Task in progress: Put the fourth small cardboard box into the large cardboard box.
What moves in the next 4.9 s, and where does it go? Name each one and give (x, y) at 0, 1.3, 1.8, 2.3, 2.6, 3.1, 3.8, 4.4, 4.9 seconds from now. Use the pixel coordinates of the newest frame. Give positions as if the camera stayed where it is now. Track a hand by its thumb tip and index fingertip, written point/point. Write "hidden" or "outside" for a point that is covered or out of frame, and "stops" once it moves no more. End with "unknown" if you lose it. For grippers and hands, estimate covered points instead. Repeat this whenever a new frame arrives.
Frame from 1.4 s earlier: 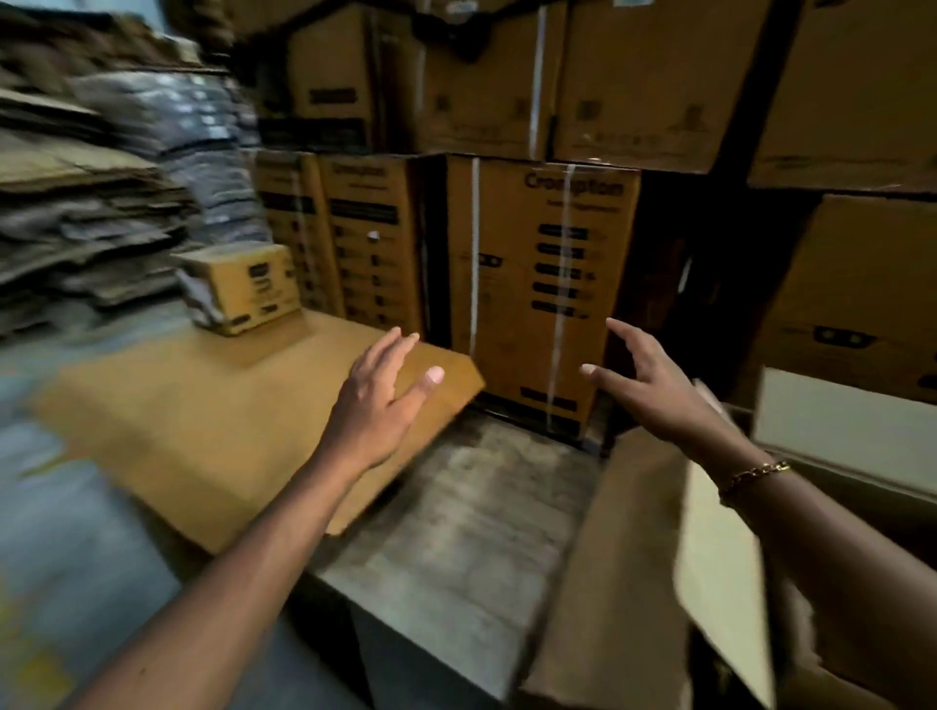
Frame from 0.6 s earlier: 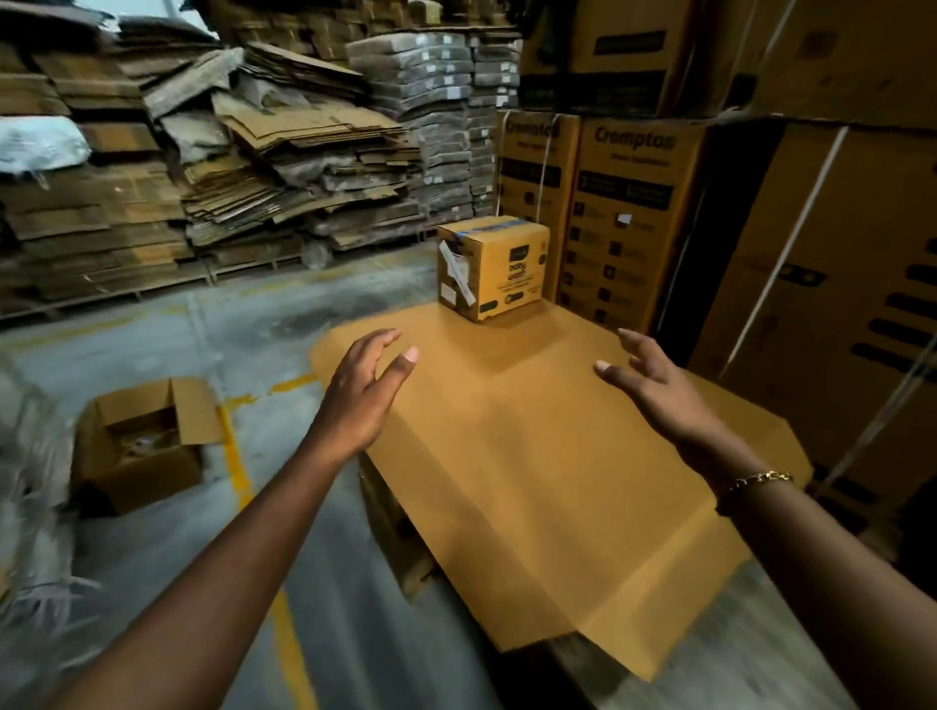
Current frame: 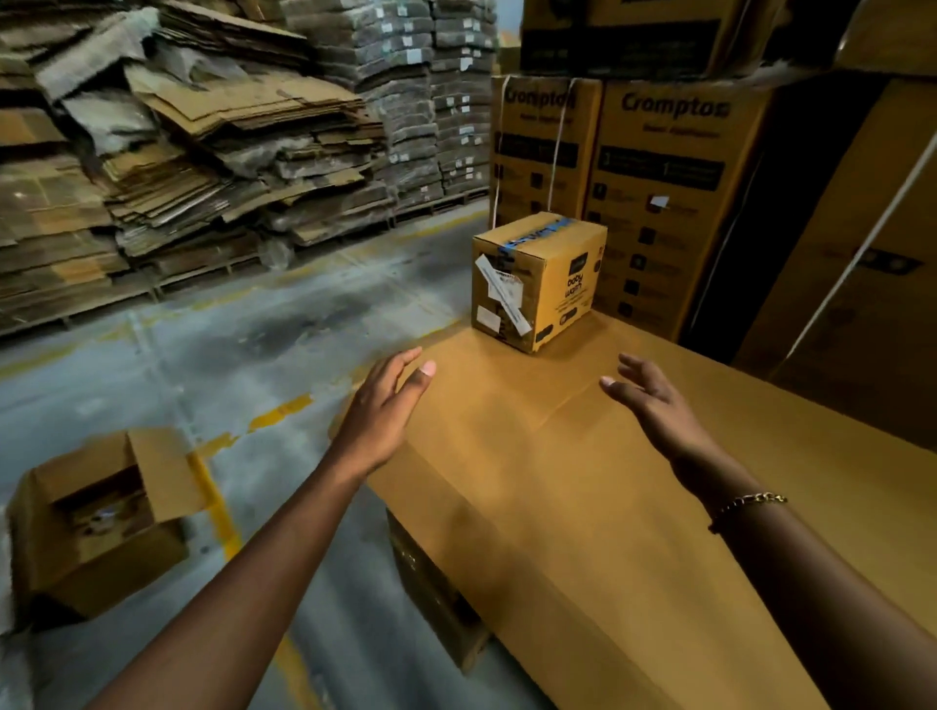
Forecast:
small brown cardboard box with blue-printed tape: (537, 281) (528, 277) (534, 296) (610, 378) (658, 444) (680, 462) (696, 402) (654, 472) (749, 417)
left hand: (428, 361)/(423, 345) (491, 219)/(485, 233) (498, 244)/(500, 260) (554, 308)/(560, 323) (604, 377)/(607, 383) (560, 491)/(570, 447) (647, 370)/(641, 337) (620, 386)/(613, 399) (657, 392)/(667, 357)
right hand: (604, 377)/(619, 351) (539, 236)/(569, 250) (542, 257)/(549, 275) (621, 337)/(654, 362) (690, 421)/(713, 438) (664, 550)/(704, 519) (734, 405)/(766, 409) (723, 437)/(725, 458) (743, 448)/(817, 435)

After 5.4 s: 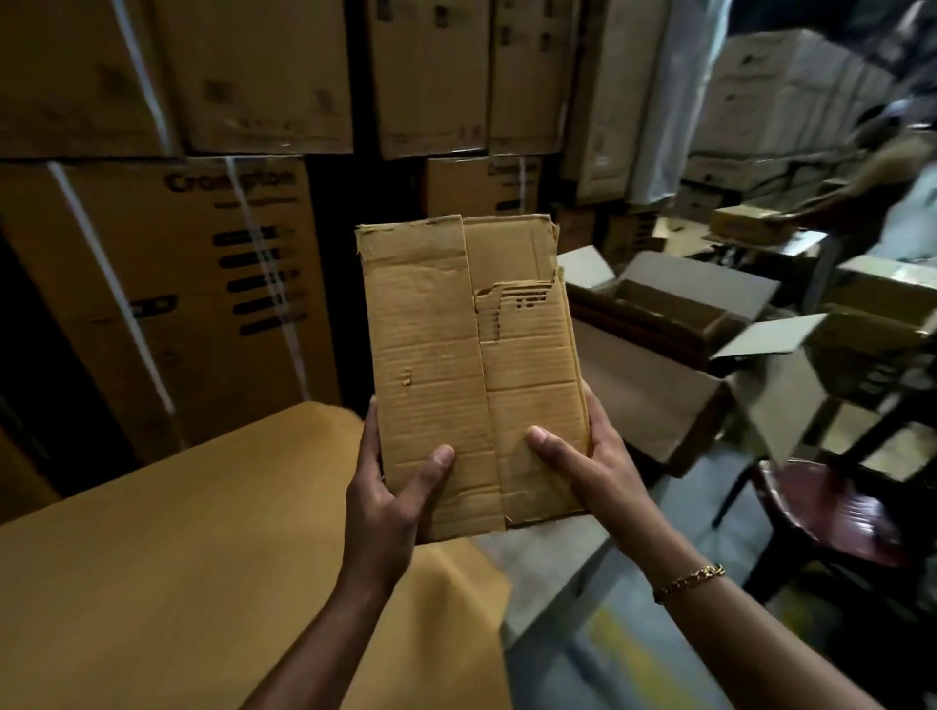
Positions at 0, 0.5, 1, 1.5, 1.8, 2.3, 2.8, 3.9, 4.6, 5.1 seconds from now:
small brown cardboard box with blue-printed tape: (471, 376) (751, 239) (765, 157) (729, 197) (726, 229) (718, 254) (678, 309) (689, 301) (699, 314) (669, 319)
left hand: (444, 457)/(387, 397) (740, 299)/(665, 258) (750, 203)/(697, 180) (723, 186)/(686, 192) (720, 213)/(700, 224) (713, 238)/(695, 251) (696, 327)/(661, 324) (714, 303)/(691, 304) (723, 326)/(675, 328) (687, 323)/(656, 322)
right hand: (535, 436)/(561, 367) (808, 291)/(824, 250) (804, 189)/(812, 166) (755, 175)/(732, 179) (737, 200)/(723, 212) (728, 228)/(711, 243) (704, 313)/(689, 308) (702, 308)/(682, 307) (738, 328)/(708, 332) (680, 330)/(654, 320)

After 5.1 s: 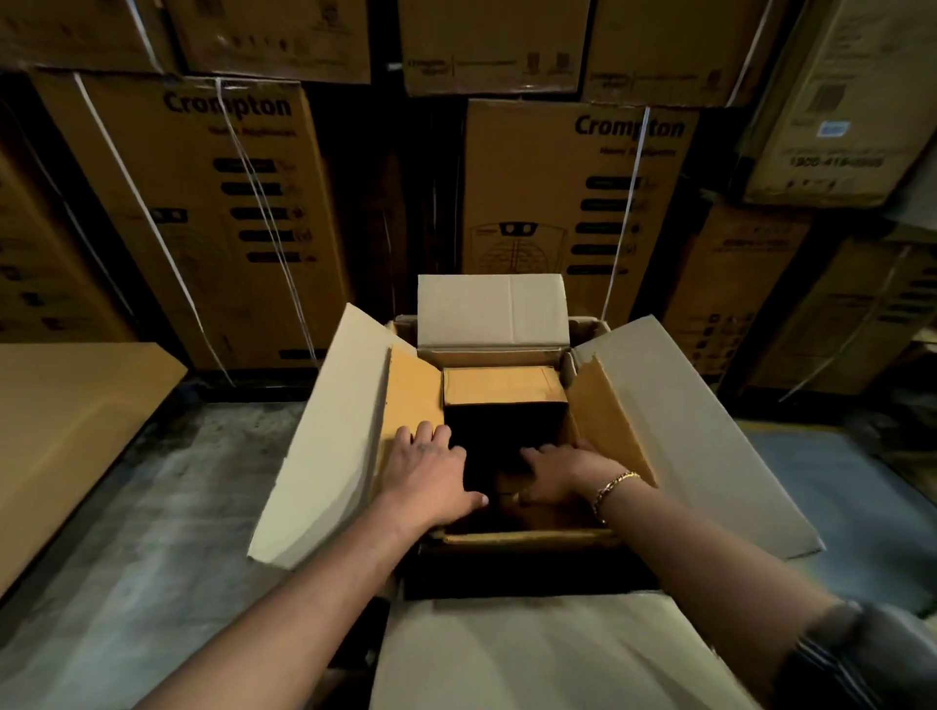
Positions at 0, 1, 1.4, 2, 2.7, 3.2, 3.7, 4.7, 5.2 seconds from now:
small brown cardboard box with blue-printed tape: (505, 461) (507, 451) (509, 443) (520, 492) (511, 455) (512, 443) (509, 459) (520, 493) (519, 495)
left hand: (489, 491)/(457, 454) (453, 408)/(452, 348) (467, 411)/(453, 348) (515, 570)/(472, 553) (505, 486)/(475, 452) (474, 388)/(457, 327) (462, 400)/(459, 343) (500, 549)/(457, 501) (492, 548)/(450, 494)
right hand: (512, 493)/(518, 446) (538, 396)/(538, 351) (524, 455)/(535, 393) (543, 575)/(567, 567) (513, 426)/(533, 376) (522, 377)/(543, 332) (527, 407)/(538, 353) (538, 568)/(558, 499) (553, 534)/(561, 468)

